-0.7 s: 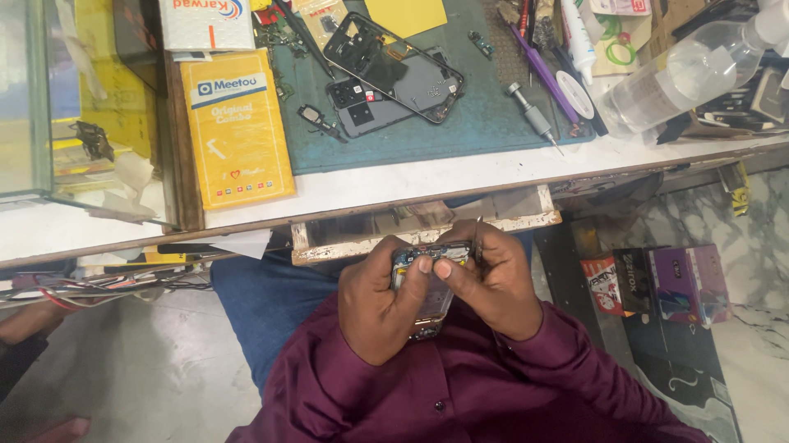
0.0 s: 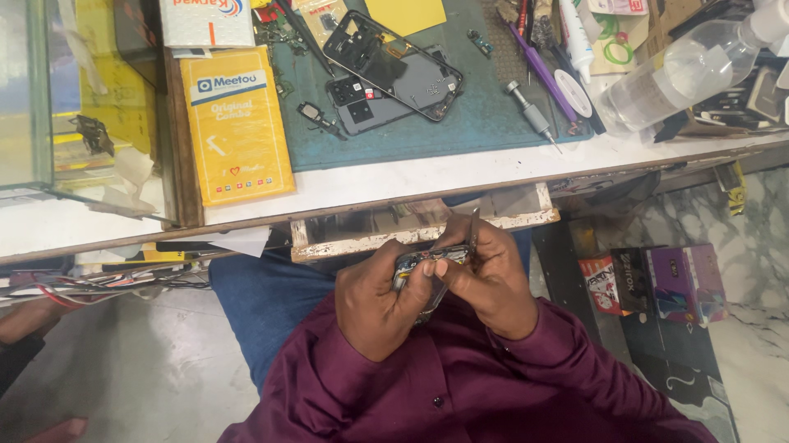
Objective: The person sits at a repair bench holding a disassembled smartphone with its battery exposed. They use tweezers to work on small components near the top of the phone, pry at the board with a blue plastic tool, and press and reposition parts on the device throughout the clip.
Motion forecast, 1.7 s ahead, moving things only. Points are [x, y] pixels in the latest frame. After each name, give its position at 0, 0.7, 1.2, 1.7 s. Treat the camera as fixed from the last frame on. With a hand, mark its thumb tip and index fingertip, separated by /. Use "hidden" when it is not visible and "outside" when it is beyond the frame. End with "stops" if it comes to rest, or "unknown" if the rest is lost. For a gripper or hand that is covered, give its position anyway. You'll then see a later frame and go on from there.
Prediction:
left hand: [433, 260]/[420, 262] [427, 259]/[413, 265] [428, 256]/[415, 265] [418, 247]/[407, 254]
right hand: [435, 265]/[441, 261] [430, 261]/[442, 260] [432, 259]/[443, 257] [426, 253]/[431, 244]

